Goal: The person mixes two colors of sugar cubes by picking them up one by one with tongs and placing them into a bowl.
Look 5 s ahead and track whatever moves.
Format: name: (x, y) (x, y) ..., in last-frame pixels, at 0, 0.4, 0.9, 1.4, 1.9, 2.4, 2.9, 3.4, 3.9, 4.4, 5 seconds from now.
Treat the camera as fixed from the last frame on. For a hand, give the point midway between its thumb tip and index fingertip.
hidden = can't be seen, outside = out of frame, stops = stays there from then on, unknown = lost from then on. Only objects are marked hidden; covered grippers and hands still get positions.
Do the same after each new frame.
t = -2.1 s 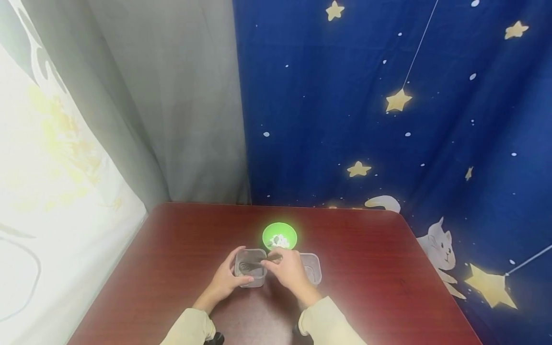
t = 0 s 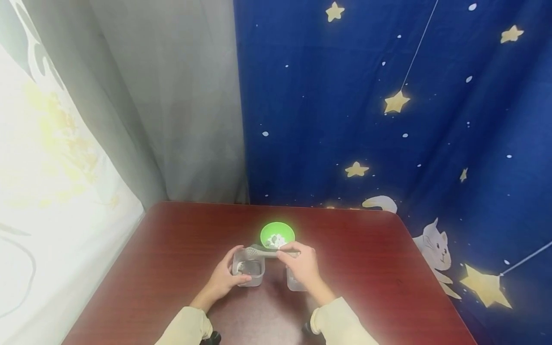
gray tongs: (270, 254) (261, 262) (256, 263) (263, 258) (273, 247) (283, 233) (295, 228) (300, 223) (291, 233) (268, 256) (259, 264)
gray sugar cube: hidden hidden hidden hidden (249, 249) (257, 231) (270, 224) hidden hidden hidden hidden
right hand: (273, 252) (262, 260) (258, 263) (264, 257) (274, 247) (286, 234) (299, 229) (305, 224) (298, 234) (273, 253) (261, 262)

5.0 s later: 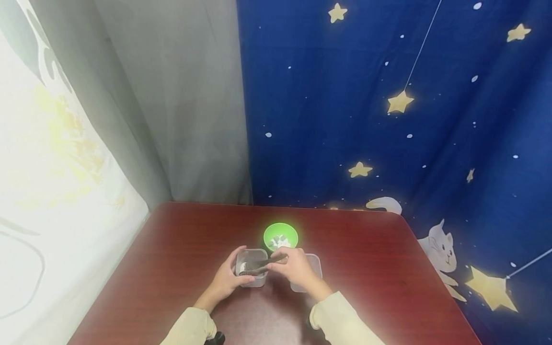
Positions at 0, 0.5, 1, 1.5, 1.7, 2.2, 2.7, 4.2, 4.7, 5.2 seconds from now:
gray tongs: (262, 265) (263, 261) (263, 266) (263, 265) (264, 266) (262, 264) (267, 259) (297, 243) (299, 244) (287, 249)
right hand: (264, 264) (267, 258) (266, 263) (265, 263) (264, 264) (263, 265) (269, 258) (300, 244) (303, 245) (294, 252)

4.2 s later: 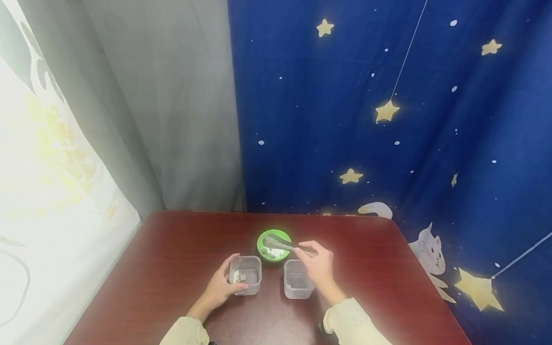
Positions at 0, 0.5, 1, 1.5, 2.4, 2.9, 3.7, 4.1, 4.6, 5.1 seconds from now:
gray tongs: (288, 247) (291, 248) (279, 253) (267, 262) (257, 266) (256, 270) (262, 261) (268, 256) (281, 242) (290, 235)
gray sugar cube: hidden hidden hidden hidden hidden hidden hidden (248, 257) (260, 238) (270, 229)
right hand: (292, 248) (294, 249) (285, 255) (270, 264) (258, 267) (257, 270) (263, 262) (270, 256) (283, 245) (293, 238)

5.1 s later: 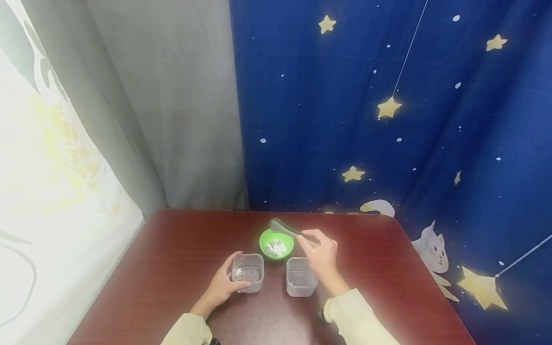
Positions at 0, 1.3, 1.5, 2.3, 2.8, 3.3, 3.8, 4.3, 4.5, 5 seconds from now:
gray tongs: (292, 232) (274, 251) (268, 259) (260, 267) (257, 268) (259, 263) (266, 256) (277, 247) (283, 243) (291, 235)
right hand: (295, 236) (277, 253) (271, 259) (259, 267) (257, 267) (259, 264) (267, 256) (279, 247) (286, 244) (294, 238)

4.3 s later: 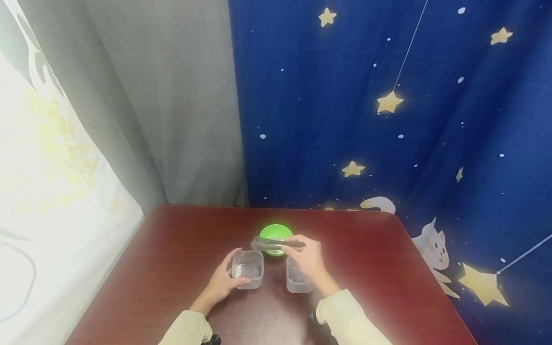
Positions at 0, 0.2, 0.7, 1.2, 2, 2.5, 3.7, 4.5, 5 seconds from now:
gray tongs: (277, 244) (283, 240) (290, 233) (294, 232) (273, 254) (262, 264) (261, 263) (272, 245) (285, 229)
gray sugar cube: hidden hidden hidden hidden hidden hidden hidden (245, 247) (259, 227)
right hand: (278, 245) (285, 241) (293, 235) (297, 235) (276, 252) (262, 262) (263, 262) (276, 245) (291, 231)

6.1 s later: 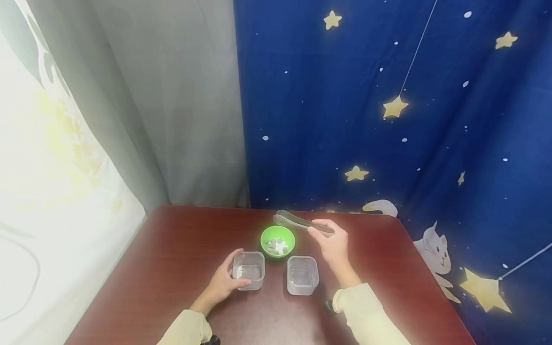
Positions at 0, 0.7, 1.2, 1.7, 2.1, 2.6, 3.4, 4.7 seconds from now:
gray tongs: (302, 222) (276, 248) (262, 260) (263, 270) (264, 270) (267, 261) (276, 249) (303, 228)
right hand: (306, 226) (280, 247) (264, 258) (262, 271) (263, 271) (267, 260) (281, 249) (308, 232)

